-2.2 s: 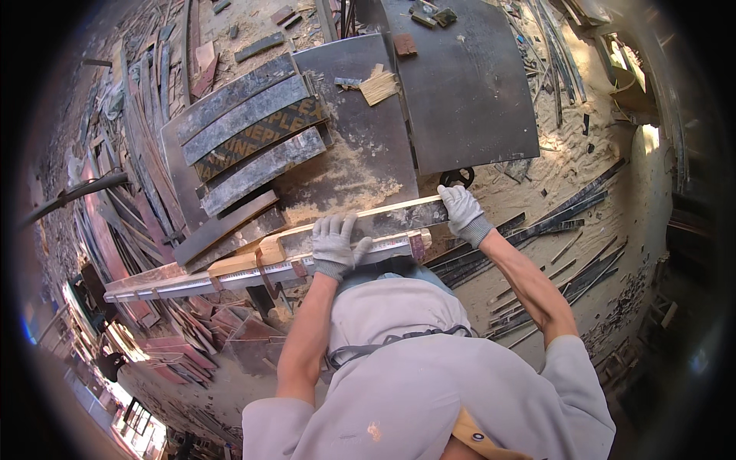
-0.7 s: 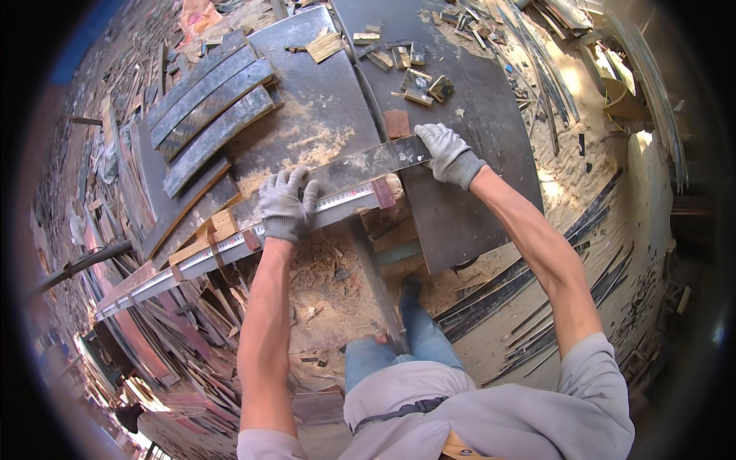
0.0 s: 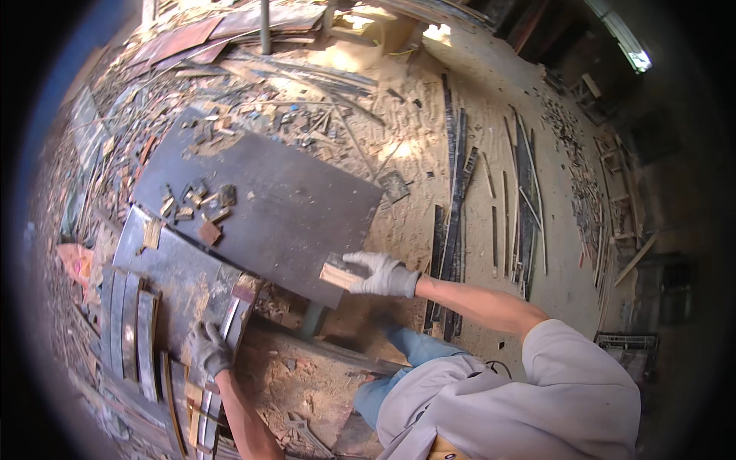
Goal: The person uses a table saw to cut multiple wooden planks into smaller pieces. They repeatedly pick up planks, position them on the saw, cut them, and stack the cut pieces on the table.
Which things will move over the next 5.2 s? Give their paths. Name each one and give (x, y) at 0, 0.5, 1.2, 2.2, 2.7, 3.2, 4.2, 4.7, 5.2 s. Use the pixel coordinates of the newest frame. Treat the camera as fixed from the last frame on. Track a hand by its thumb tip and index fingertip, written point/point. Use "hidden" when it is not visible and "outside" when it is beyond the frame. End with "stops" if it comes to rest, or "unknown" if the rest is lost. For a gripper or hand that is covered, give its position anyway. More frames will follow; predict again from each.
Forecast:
grey stained plywood plank: (207, 331) (299, 371) (391, 384) (410, 394) (424, 404) (416, 418) (276, 424) stops
dark brown plywood planks: (175, 402) (175, 402) (175, 402) (175, 402) (175, 402) (175, 402) outside outside outside
sliding saw table with ruler fence: (167, 316) (229, 385) (316, 409) stops
left hand: (209, 320)/(201, 319) (305, 372)/(289, 371) (394, 394)/(350, 395) (297, 447)/(280, 437) (386, 444)/(338, 427) (405, 455)/(383, 433) outside outside outside
right hand: (359, 290)/(352, 258) (534, 197)/(536, 196) (406, 326)/(401, 315) (449, 385)/(438, 359) (466, 396)/(455, 363) (461, 407)/(447, 373) (341, 438)/(333, 421) (360, 431)/(339, 428) (369, 421)/(348, 424)

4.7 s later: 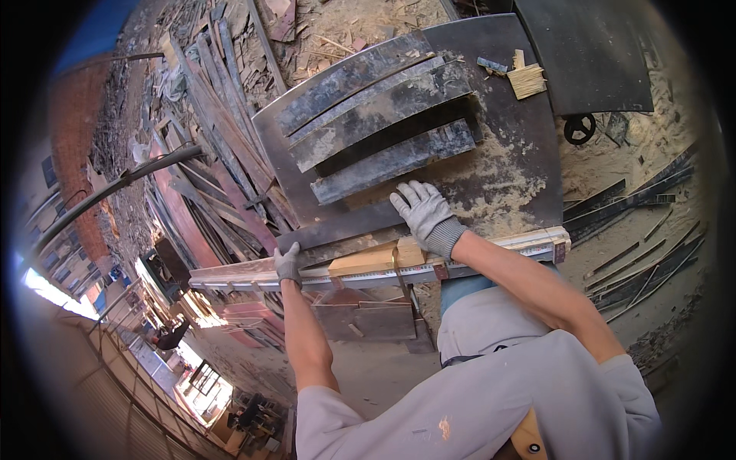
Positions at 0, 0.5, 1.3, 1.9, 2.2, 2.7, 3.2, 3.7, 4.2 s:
dark brown plywood planks: (345, 230) (357, 235) (551, 194) (508, 216) (526, 210) (514, 222) (501, 221) (487, 161) (459, 67)
sliding saw table with ruler fence: (420, 155) (420, 155) (420, 155) (420, 155) (420, 155) (420, 155) (427, 149) (410, 86) (383, 0)
left hand: (296, 240)/(279, 242) (300, 246)/(293, 245) (480, 216)/(477, 189) (489, 207)/(473, 179) (516, 218)/(510, 194) (478, 227)/(475, 207) (482, 236)/(474, 207) (476, 173)/(466, 149) (444, 79)/(431, 60)
right hand: (414, 213)/(403, 190) (430, 215)/(412, 197) (597, 212)/(597, 187) (586, 204)/(578, 184) (589, 206)/(579, 182) (563, 214)/(552, 190) (570, 216)/(567, 195) (568, 157)/(559, 130) (552, 75)/(536, 48)

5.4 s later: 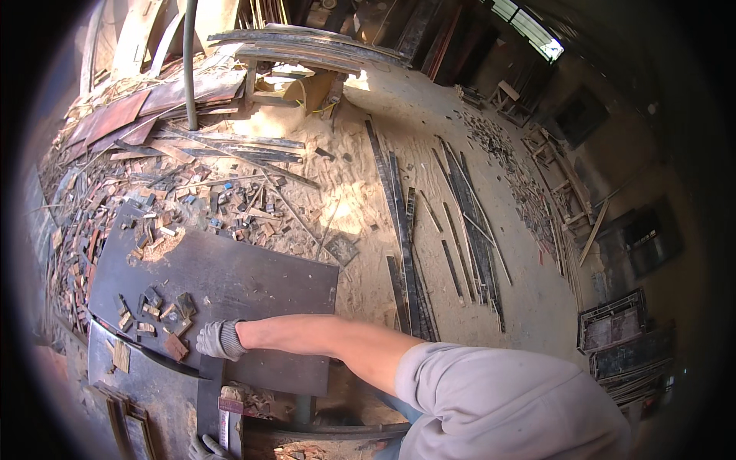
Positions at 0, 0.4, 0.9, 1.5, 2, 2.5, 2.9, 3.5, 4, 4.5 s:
dark brown plywood planks: (208, 408) (197, 403) (188, 389) (294, 456) outside outside outside outside stops
stack of cut plywood planks: (118, 426) (118, 426) (118, 426) (118, 426) (118, 426) (118, 426) (118, 426) (118, 426) (118, 426) outside
small dark plywood offcut: (212, 360) (199, 351) (297, 374) hidden hidden hidden hidden hidden hidden hidden
sliding saw table with ruler fence: (155, 414) (144, 401) (133, 376) (224, 451) outside stops
left hand: (204, 433)/(193, 434) (193, 428)/(186, 431) (185, 409)/(174, 414) (270, 449)/(254, 450) (384, 459)/outside outside outside outside outside outside
right hand: (229, 350)/(210, 345) (216, 344)/(200, 337) (318, 385)/(297, 367) (471, 259)/(475, 263) (363, 426)/(359, 411) (357, 404)/(352, 394) (324, 437)/(317, 417) (274, 429)/(253, 402) (276, 441)/(261, 410) outside/(270, 458)

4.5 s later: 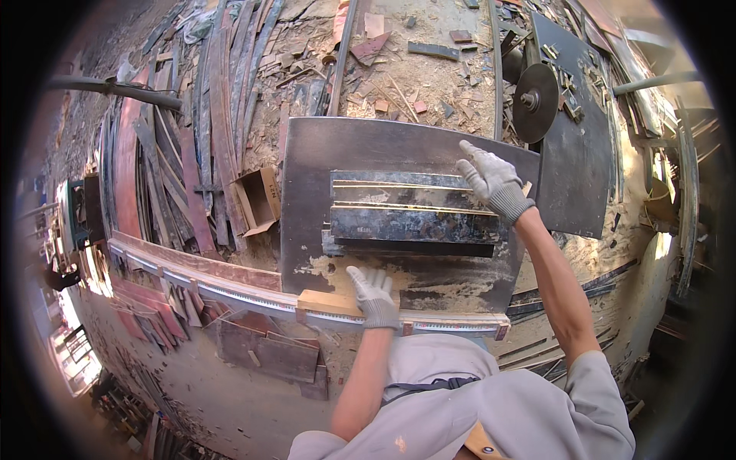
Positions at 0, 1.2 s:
stack of cut plywood planks: (408, 190) (417, 251)
left hand: (346, 262)/(361, 259) (386, 257)/(405, 245)
right hand: (458, 167)/(467, 144) (417, 204)/(419, 215)

